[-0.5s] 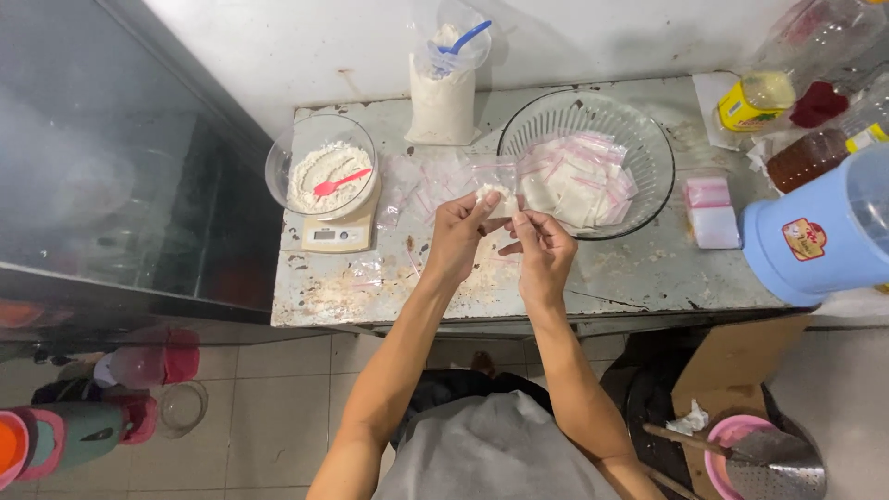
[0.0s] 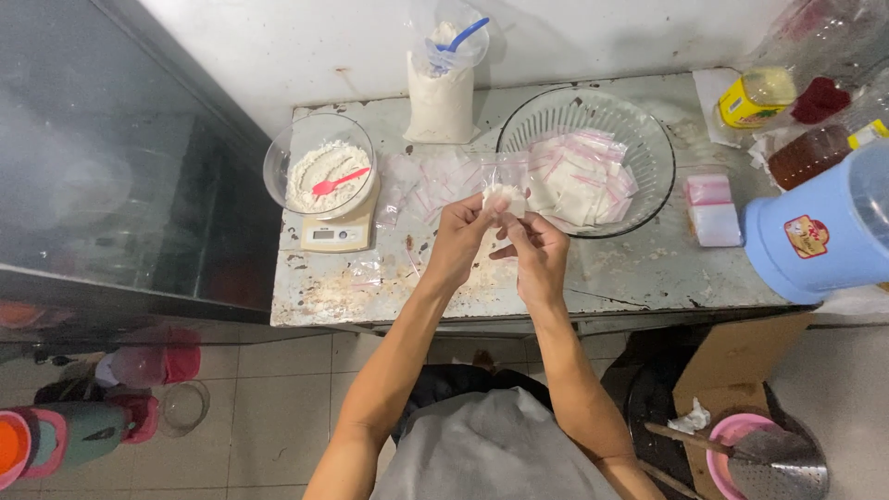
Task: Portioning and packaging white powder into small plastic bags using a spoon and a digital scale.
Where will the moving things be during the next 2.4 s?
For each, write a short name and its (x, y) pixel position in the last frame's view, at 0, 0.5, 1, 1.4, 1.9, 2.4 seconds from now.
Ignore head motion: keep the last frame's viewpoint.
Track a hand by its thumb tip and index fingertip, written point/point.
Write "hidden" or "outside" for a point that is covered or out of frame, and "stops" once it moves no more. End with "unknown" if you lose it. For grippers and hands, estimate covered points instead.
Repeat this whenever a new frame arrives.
small zip bag of white powder: (504, 193) (495, 196) (491, 202) (487, 231) (476, 220) (495, 217)
left hand: (502, 201)/(509, 193) (488, 209)/(490, 200) (490, 214)/(489, 209) (514, 241)/(509, 236) (497, 224)/(490, 218) (487, 200)/(505, 200)
right hand: (505, 218)/(501, 222) (498, 222)/(494, 235) (494, 228)/(490, 238) (499, 253)/(491, 255) (486, 242)/(477, 255) (509, 230)/(499, 247)

